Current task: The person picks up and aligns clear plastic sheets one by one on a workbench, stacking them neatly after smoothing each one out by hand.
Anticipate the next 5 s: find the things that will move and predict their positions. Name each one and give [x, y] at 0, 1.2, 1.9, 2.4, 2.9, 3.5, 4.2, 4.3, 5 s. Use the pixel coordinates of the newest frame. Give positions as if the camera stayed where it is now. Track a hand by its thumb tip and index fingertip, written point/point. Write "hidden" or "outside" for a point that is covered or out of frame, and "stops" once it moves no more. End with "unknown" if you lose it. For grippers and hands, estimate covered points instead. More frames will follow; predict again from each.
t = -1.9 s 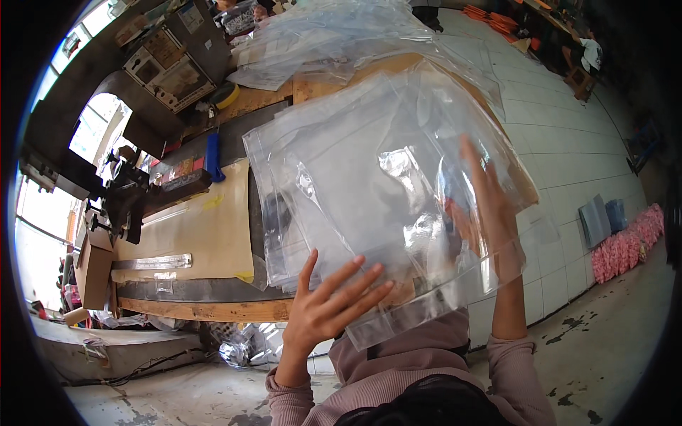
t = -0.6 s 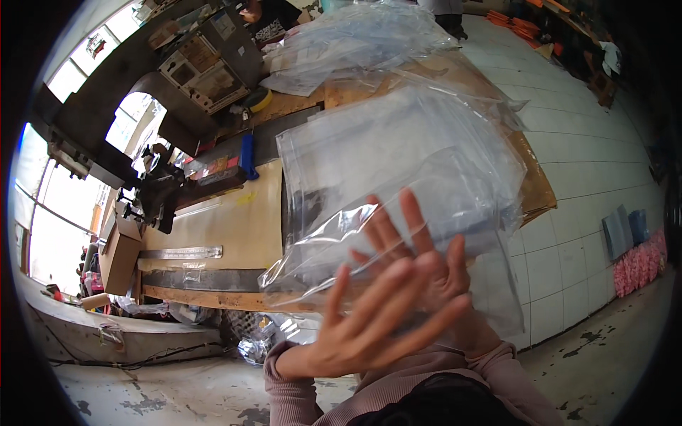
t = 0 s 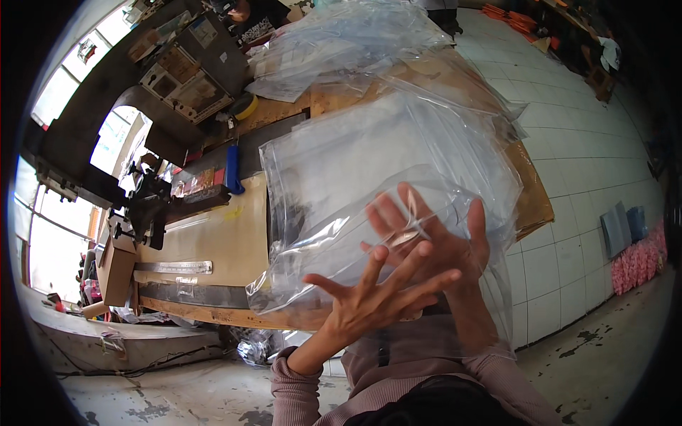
clear plastic sheet: [389, 266] [398, 275] [424, 254] [417, 257] [410, 264] [398, 264] [396, 263] [399, 265] [372, 262]
left hand: [433, 306]/[452, 273] [397, 258]/[408, 250] [406, 300]/[412, 280] [415, 310]/[425, 295] [417, 306]/[420, 286] [385, 200]/[374, 200] [363, 172]/[353, 176] [366, 177]/[353, 178] [364, 170]/[347, 171]
right hand: [480, 201]/[393, 194] [438, 314]/[395, 304] [469, 360]/[434, 276] [433, 217]/[415, 205] [407, 220]/[411, 199] [472, 299]/[476, 258] [467, 352]/[480, 293] [489, 334]/[480, 295] [504, 293]/[497, 289]

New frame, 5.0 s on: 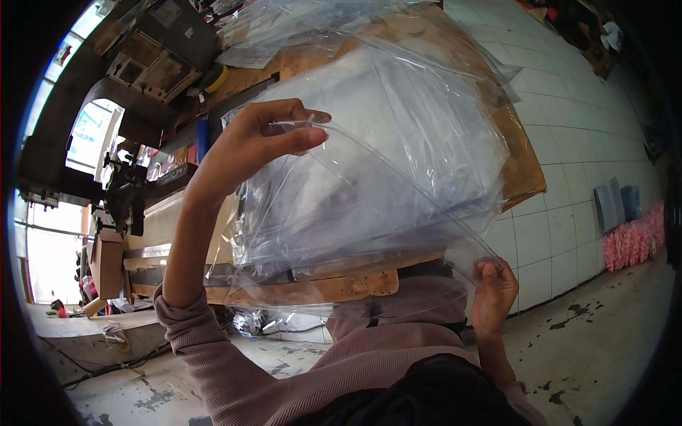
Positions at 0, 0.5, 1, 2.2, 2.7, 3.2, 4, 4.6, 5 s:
clear plastic sheet: [341, 234] [343, 234] [335, 244] [344, 250] [335, 256] [338, 220] [336, 234] [341, 230] [333, 229]
left hand: [322, 136]/[308, 137] [321, 153]/[295, 162] [363, 210]/[326, 197] [402, 218]/[384, 183] [365, 214]/[365, 171] [273, 99]/[277, 108] [439, 206]/[393, 190] [486, 244]/[450, 238] [456, 250]/[444, 260]
right hand: [489, 267]/[483, 262] [490, 268]/[487, 264] [418, 275]/[445, 225] [413, 198]/[420, 178] [433, 188]/[436, 171] [551, 187]/[543, 174] [458, 278]/[442, 266] [290, 220]/[314, 128] [275, 192]/[322, 117]

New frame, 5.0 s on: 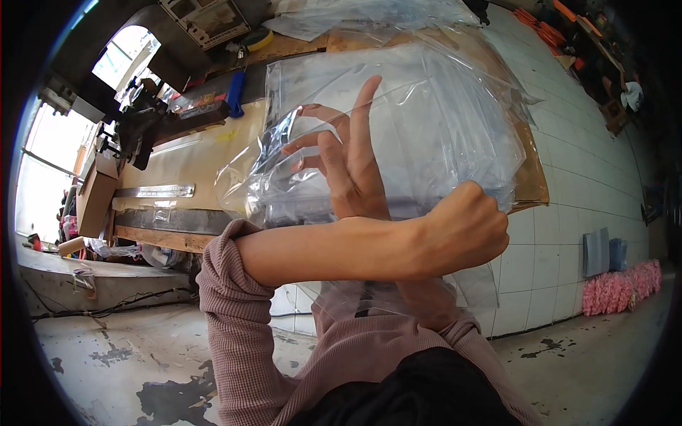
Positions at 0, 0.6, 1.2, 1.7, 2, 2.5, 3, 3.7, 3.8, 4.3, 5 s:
clear plastic sheet: [368, 186] [358, 184] [358, 192] [358, 196] [359, 196] [362, 195] [361, 197] [363, 204] [360, 208] [409, 202] [386, 238]
left hand: [472, 236]/[462, 241] [468, 238]/[459, 243] [483, 265]/[462, 249] [472, 206]/[448, 164] [489, 235]/[458, 199] [495, 253]/[453, 215] [494, 251]/[465, 215] [457, 188]/[432, 154] [455, 189]/[430, 157] [371, 154]/[337, 86] [354, 213]/[344, 181]
right hand: [324, 134]/[382, 83] [317, 108]/[373, 62] [301, 148]/[334, 85] [317, 169]/[367, 113] [314, 145]/[390, 94] [307, 156]/[359, 79] [306, 153]/[367, 86] [424, 308]/[395, 298] [481, 310]/[465, 307] [507, 244]/[492, 241] [480, 211]/[482, 194]

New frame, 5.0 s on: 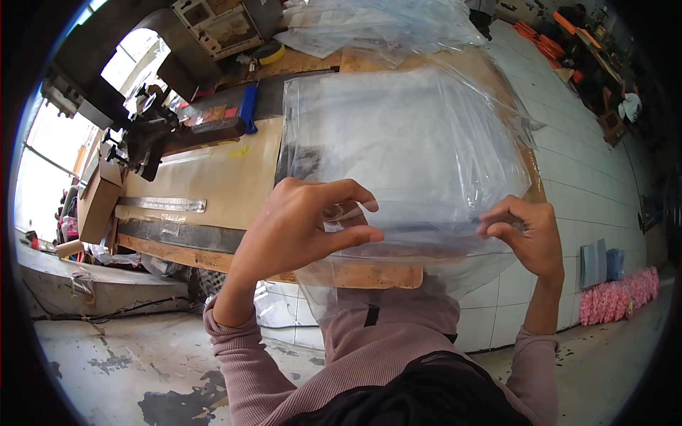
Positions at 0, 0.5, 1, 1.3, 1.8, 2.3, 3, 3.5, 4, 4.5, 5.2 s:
clear plastic sheet: [400, 261] [396, 248] [394, 240] [408, 254] [355, 187] [389, 161] hidden hidden hidden hidden hidden
stack of clear plastic sheets: [403, 154] [403, 154] [403, 154] [403, 154] [403, 154] [394, 165] [417, 169] [415, 168] [407, 175] [409, 175] [418, 158]
left hand: [372, 238]/[361, 208] [353, 209]/[342, 203] [329, 206]/[313, 193] [366, 251]/[326, 217] [202, 252]/[169, 220] [307, 160]/[292, 130] [340, 139]/[318, 111] [426, 46]/[411, 41] [382, 65]/[374, 70] [382, 74]/[375, 83] [412, 80]/[415, 64]
right hand: [485, 235]/[486, 218] [498, 235]/[498, 235] [514, 212]/[499, 223] [472, 263]/[477, 243] [497, 187]/[485, 190] [487, 132]/[492, 116] [495, 125]/[505, 114] [419, 1]/[433, 5] [421, 72]/[436, 84] [428, 81]/[442, 97] [441, 97]/[441, 70]

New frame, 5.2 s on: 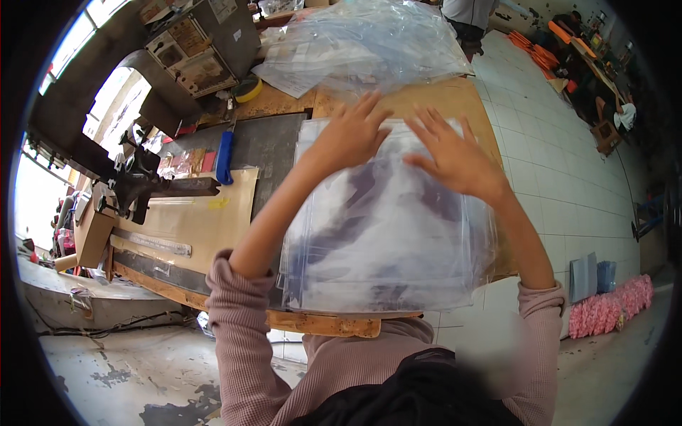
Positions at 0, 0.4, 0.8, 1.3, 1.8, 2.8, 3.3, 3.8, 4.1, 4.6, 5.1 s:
stack of clear plastic sheets: [384, 218] [383, 215] [387, 215] [392, 223] [383, 222] [391, 226] [390, 227] [394, 225] [397, 234] [384, 193] [384, 119]
left hand: [384, 130]/[388, 111] [350, 157]/[349, 131] [294, 183]/[285, 164] [317, 268]/[287, 205] [391, 309]/[400, 275] [299, 222]/[293, 211] [294, 216]/[289, 219] [308, 216]/[307, 205] [318, 218]/[312, 200] [286, 174]/[279, 151] [270, 109]/[263, 82]
right hand: [411, 154]/[414, 121] [428, 172]/[443, 132] [513, 176]/[497, 169] [508, 166]/[511, 148] [363, 117]/[379, 112] [499, 205]/[480, 202] [475, 223]/[470, 201] [489, 225]/[486, 195] [484, 223]/[474, 212] [492, 185]/[501, 154] [490, 142]/[494, 111]

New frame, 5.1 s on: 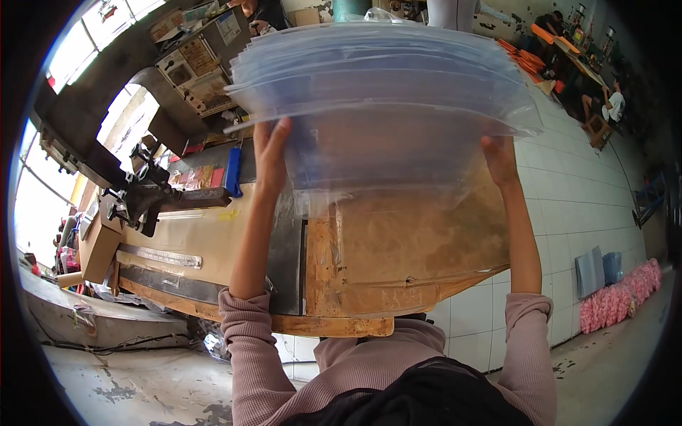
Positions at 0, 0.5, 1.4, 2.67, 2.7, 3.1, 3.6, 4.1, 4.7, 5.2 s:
stack of clear plastic sheets: [384, 122] [396, 138] [390, 168] [376, 170] [375, 170] [381, 169] [378, 172] [375, 174] [381, 171] [380, 174]
left hand: [282, 118]/[273, 96] [310, 79]/[303, 100] [380, 254]/[388, 206] [315, 229]/[304, 203] [312, 233]/[303, 209] [297, 222]/[308, 209] [324, 224]/[302, 195] [319, 192]/[320, 186] [317, 231]/[321, 213] [300, 195]/[312, 194]
right hand: [481, 138]/[482, 112] [490, 100]/[482, 120] [396, 251]/[402, 190] [395, 196]/[370, 181] [398, 193]/[371, 178] [383, 220]/[379, 205] [389, 184]/[369, 174] [371, 214]/[370, 193] [397, 176]/[363, 182] [381, 228]/[379, 193]

